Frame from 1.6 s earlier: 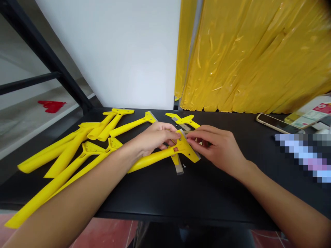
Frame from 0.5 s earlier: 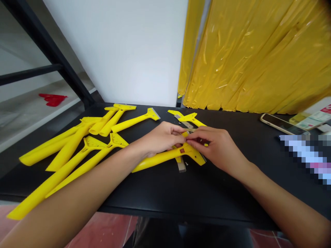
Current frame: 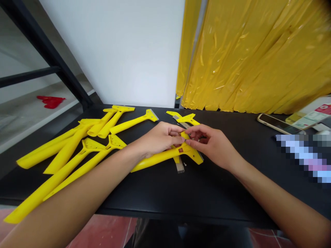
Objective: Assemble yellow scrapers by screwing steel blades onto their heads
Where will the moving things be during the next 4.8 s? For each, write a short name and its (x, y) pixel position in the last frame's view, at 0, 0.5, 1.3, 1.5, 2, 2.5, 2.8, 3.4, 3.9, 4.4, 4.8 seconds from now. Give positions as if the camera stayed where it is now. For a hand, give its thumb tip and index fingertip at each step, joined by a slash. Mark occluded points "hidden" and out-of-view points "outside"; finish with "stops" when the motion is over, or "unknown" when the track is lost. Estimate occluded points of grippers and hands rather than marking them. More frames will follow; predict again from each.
yellow scraper with steel blade: (169, 154) (171, 153) (179, 140) (181, 140) (161, 156) (163, 153) (163, 154) (150, 133) (158, 137) (162, 139) (166, 142)
small screwdriver with dark red handle: hidden hidden hidden hidden hidden hidden hidden (218, 146) (220, 148) (226, 109) (230, 115)
left hand: (188, 141)/(192, 140) (192, 139)/(191, 129) (194, 141)/(194, 136) (195, 145)/(200, 138) (192, 155)/(184, 161) (189, 154)/(190, 146) (190, 151)/(190, 144) (170, 117)/(165, 116) (178, 120)/(175, 121) (182, 123)/(178, 123) (185, 123)/(181, 122)
right hand: (186, 141)/(185, 134) (189, 141)/(185, 136) (201, 141)/(197, 136) (201, 144)/(197, 139) (196, 169)/(186, 167) (194, 155)/(192, 156) (192, 152)/(191, 154) (215, 137)/(224, 140) (230, 151)/(242, 160) (244, 115)/(240, 105) (245, 114)/(244, 107)

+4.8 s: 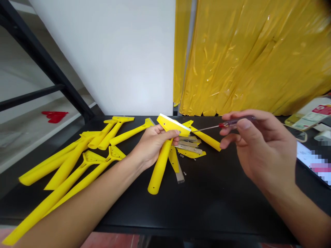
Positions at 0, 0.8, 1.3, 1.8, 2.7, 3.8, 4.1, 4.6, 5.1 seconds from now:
yellow scraper with steel blade: (164, 152) (165, 154) (165, 154) (165, 154) (165, 157) (165, 159) (165, 162) stops
small screwdriver with dark red handle: (222, 125) (209, 137) (208, 137) (208, 138) (207, 138) (205, 143) (205, 143) (201, 149) (201, 150)
right hand: (237, 124)/(235, 117) (222, 146)/(219, 136) (219, 150)/(219, 138) (219, 149)/(219, 138) (219, 149)/(217, 138) (214, 156)/(212, 145) (213, 156)/(210, 146) (206, 165)/(198, 156) (206, 168)/(198, 160)

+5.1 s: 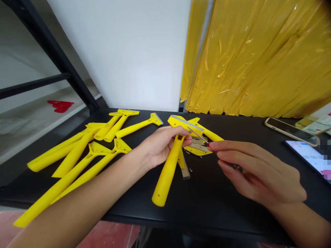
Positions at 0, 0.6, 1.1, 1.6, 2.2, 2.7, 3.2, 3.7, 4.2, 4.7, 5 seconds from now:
yellow scraper with steel blade: (172, 158) (170, 154) (172, 153) (172, 152) (171, 153) (172, 153) (172, 153) (171, 152) (171, 152) (169, 149) (169, 149)
small screwdriver with dark red handle: (213, 147) (213, 147) (212, 147) (212, 147) (213, 147) (214, 147) (214, 145) (218, 141) (221, 135) (216, 134) (216, 134)
left hand: (188, 133)/(188, 132) (185, 131)/(184, 130) (186, 131)/(185, 128) (187, 130)/(185, 128) (187, 130)/(184, 128) (187, 130)/(184, 128) (187, 131)/(185, 128) (189, 130)/(186, 127) (191, 132)/(189, 128) (186, 129)/(185, 125) (186, 129)/(185, 126)
right hand: (216, 166)/(212, 156) (222, 164)/(218, 158) (219, 162)/(214, 156) (219, 162)/(215, 156) (222, 161)/(216, 157) (222, 162)/(217, 156) (219, 161)/(218, 151) (223, 147)/(231, 147) (220, 140)/(222, 135) stops

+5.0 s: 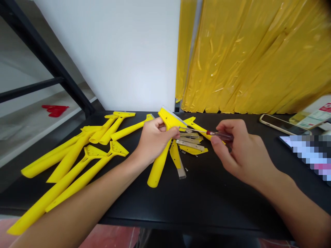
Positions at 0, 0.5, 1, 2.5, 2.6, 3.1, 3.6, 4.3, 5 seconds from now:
yellow scraper with steel blade: (164, 149) (164, 150) (164, 151) (164, 150) (164, 148) (164, 147) (163, 146) (163, 144) (157, 142)
small screwdriver with dark red handle: (209, 133) (206, 136) (209, 136) (208, 136) (207, 136) (207, 134) (208, 133) (207, 136) (231, 126)
left hand: (180, 129)/(179, 126) (181, 129)/(179, 127) (182, 130)/(181, 129) (184, 131)/(180, 132) (183, 128)/(180, 130) (183, 125)/(180, 129) (181, 124)/(180, 125) (179, 122)/(179, 124) (174, 121)/(173, 122)
right hand: (213, 138)/(217, 134) (212, 141)/(215, 137) (213, 137)/(220, 141) (208, 135)/(216, 145) (207, 136)/(214, 142) (211, 131)/(215, 147) (213, 126)/(224, 148) (209, 130)/(221, 151) (235, 127)/(233, 123)

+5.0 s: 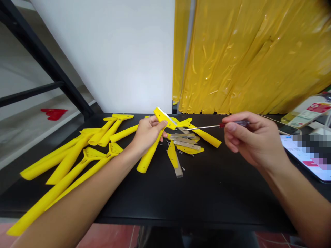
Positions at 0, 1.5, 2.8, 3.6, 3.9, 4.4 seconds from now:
yellow scraper with steel blade: (154, 143) (156, 148) (165, 142) (161, 141) (161, 142) (166, 146)
small screwdriver with dark red handle: (221, 125) hidden (217, 129) (206, 137) (206, 138) (210, 149)
left hand: (170, 123)/(170, 124) (176, 131)/(171, 130) (182, 142)/(186, 139) (183, 142)/(185, 141) (183, 142)/(185, 143) (185, 143)/(189, 143)
right hand: (225, 126)/(224, 123) (181, 152)/(181, 154) (198, 131)/(197, 132) (190, 145)/(191, 142) (188, 146)/(192, 140) (191, 145)/(189, 136)

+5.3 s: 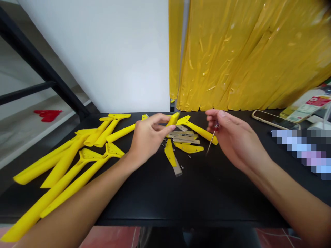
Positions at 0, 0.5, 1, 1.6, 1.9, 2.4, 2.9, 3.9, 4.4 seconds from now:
yellow scraper with steel blade: (164, 127) (157, 139) (159, 144) (170, 158) (170, 159) (169, 160) (168, 159) (168, 160) (165, 163)
small screwdriver with dark red handle: (216, 127) (201, 137) (213, 127) (219, 120) (218, 121) (218, 122) (216, 124) (213, 131) (217, 138)
left hand: (176, 127)/(173, 123) (171, 121)/(168, 116) (173, 127)/(173, 122) (187, 138)/(188, 134) (188, 139)/(191, 137) (187, 140)/(191, 139) (188, 139)/(192, 137) (189, 141)/(189, 139) (188, 138)/(186, 139)
right hand: (216, 113)/(207, 115) (198, 129)/(196, 137) (218, 120)/(211, 124) (237, 113)/(230, 115) (235, 115)/(227, 115) (234, 115)/(228, 117) (230, 119)/(224, 121) (218, 130)/(220, 130) (212, 136)/(220, 131)

